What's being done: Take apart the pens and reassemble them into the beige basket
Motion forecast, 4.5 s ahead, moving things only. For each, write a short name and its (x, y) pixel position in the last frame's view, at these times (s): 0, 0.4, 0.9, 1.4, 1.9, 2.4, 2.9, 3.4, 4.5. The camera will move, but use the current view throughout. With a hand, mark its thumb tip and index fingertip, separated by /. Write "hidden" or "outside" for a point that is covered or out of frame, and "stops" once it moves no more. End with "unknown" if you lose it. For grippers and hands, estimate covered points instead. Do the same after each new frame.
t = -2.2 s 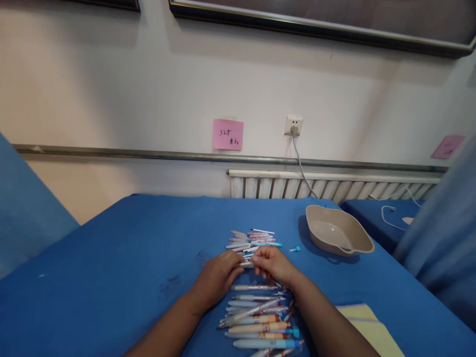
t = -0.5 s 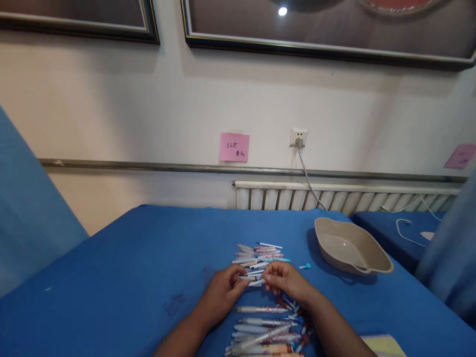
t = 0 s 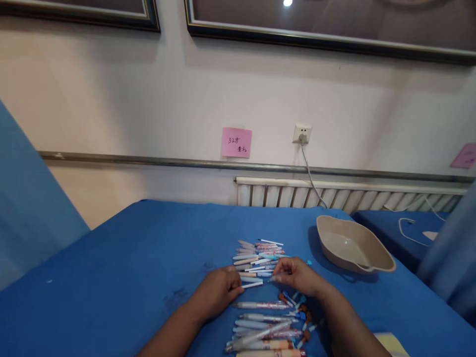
white pen with thin refill: (255, 280) (256, 279) (263, 270) (260, 275) (257, 275) (259, 277) (257, 278) (256, 276) (260, 283)
left hand: (242, 290)/(240, 294) (243, 283)/(242, 286) (255, 292)/(257, 286) (256, 283)/(256, 284) (254, 278)/(256, 277) (253, 277)/(254, 281) (250, 275)/(254, 274) (248, 273)/(253, 269) (240, 272)/(243, 268)
right hand: (274, 281)/(275, 279) (282, 280)/(276, 274) (274, 270)/(274, 269) (263, 269)/(265, 275) (263, 278)/(260, 277) (264, 281)/(262, 279) (264, 281)/(262, 279) (266, 278)/(264, 276) (273, 289)/(269, 287)

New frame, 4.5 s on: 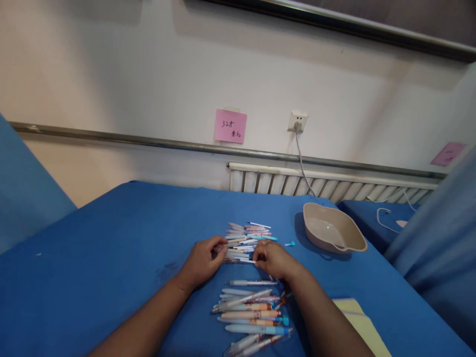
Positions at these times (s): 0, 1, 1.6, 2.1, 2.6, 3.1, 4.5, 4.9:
white pen with pink print: (253, 283) (256, 289) (254, 280) (253, 282) (255, 281) (252, 277) (260, 269) hidden
left hand: (227, 251)/(229, 248) (243, 289)/(246, 286) (243, 279)/(245, 275) (241, 274)/(243, 259) (242, 276)/(246, 266) (236, 268)/(242, 263) (231, 262)/(232, 255) (237, 273)/(235, 269)
right hand: (256, 266)/(253, 264) (259, 269)/(255, 269) (255, 280)/(250, 275) (256, 279)/(252, 277) (257, 278)/(254, 275) (259, 274)/(256, 271) (266, 273)/(262, 270) (272, 266)/(263, 264)

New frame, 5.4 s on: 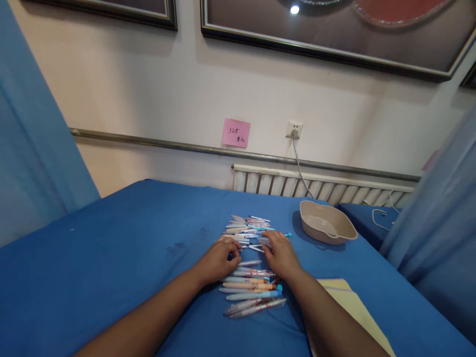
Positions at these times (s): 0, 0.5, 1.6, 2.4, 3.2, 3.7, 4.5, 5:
translucent grey pen: (244, 264) (246, 258) (247, 248) (250, 246) (252, 246) hidden hidden hidden
pale blue printed pen: (251, 272) (251, 272) (251, 272) (251, 272) (251, 272) (251, 272) (247, 267) (250, 250)
left hand: (242, 259)/(239, 263) (245, 260)/(245, 256) (240, 247)/(241, 235) (240, 247)/(241, 246) (240, 247)/(243, 241) (234, 243)/(235, 246) (240, 251)/(240, 255) (243, 255)/(247, 252)
right hand: (265, 248)/(260, 238) (251, 260)/(246, 257) (258, 251)/(254, 251) (260, 249)/(257, 248) (259, 249)/(255, 248) (267, 245)/(264, 243) (257, 270)/(253, 265) (257, 254)/(254, 254)

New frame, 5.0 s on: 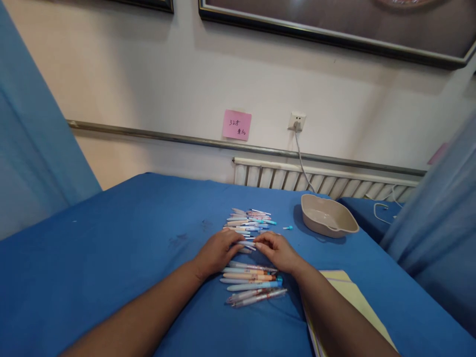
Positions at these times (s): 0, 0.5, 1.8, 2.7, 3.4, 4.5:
pale blue printed pen: (249, 242) (251, 240) (261, 237) (257, 238) (260, 237) hidden
left hand: (243, 247)/(246, 244) (244, 242)/(244, 240) (235, 235)/(238, 232) (228, 230)/(229, 232) (222, 221)/(223, 218) (236, 266)/(239, 264)
right hand: (257, 246)/(254, 246) (258, 245)/(257, 247) (272, 239)/(270, 240) (268, 240)/(266, 240) (268, 237)/(267, 238) (257, 265)/(254, 259)

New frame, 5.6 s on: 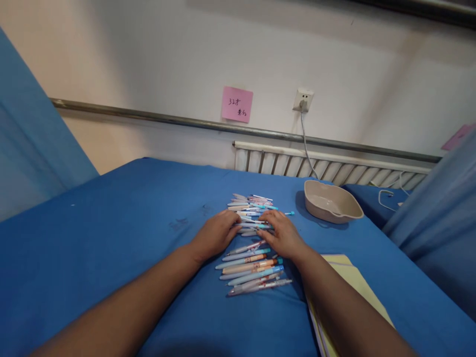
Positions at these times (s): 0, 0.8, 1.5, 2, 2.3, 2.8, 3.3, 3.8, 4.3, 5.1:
pale blue pen with teal end: (253, 226) (252, 226) (266, 226) (254, 225) (267, 223) hidden hidden hidden hidden hidden
white pen with red print: (248, 247) (248, 247) (248, 247) (248, 247) (248, 247) (248, 247) (248, 247) (248, 247) (249, 246) (248, 230)
left hand: (242, 228)/(242, 227) (241, 225)/(245, 213) (223, 206)/(225, 203) (245, 231)/(249, 227) (236, 228)/(241, 225) (242, 234)/(242, 230) (248, 237)/(245, 234) (250, 243)/(248, 239) (239, 226)/(241, 228) (245, 232)/(247, 229)
right hand: (260, 233)/(257, 223) (259, 228)/(254, 226) (264, 229)/(261, 226) (256, 231)/(251, 228) (267, 226)/(264, 224) (263, 236)/(262, 235) (270, 236)/(271, 235) (268, 235)/(267, 229) (253, 250)/(250, 243) (257, 234)/(254, 234)

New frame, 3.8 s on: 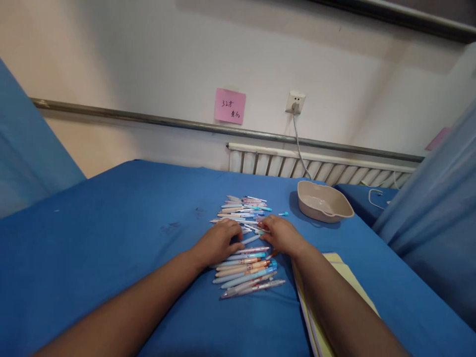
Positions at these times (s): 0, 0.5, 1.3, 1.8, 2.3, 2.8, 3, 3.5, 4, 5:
white pen with red print: (252, 250) (242, 249) (243, 232) (245, 233) (244, 233) (246, 227) (247, 224) (258, 228) hidden hidden
left hand: (244, 246)/(242, 242) (233, 230)/(235, 231) (238, 235)/(241, 232) (242, 236)/(245, 223) (237, 230)/(242, 225) (234, 229)/(235, 229) (232, 230)/(233, 229) (230, 226)/(230, 225) (243, 247)/(247, 236) (243, 243)/(245, 240)
right hand: (262, 237)/(262, 231) (247, 253)/(244, 246) (251, 236)/(248, 236) (251, 236)/(250, 237) (251, 237)/(250, 238) (261, 232)/(254, 229) (261, 232)/(257, 228) (264, 233)/(264, 235) (258, 238)/(254, 232) (249, 241)/(245, 239)

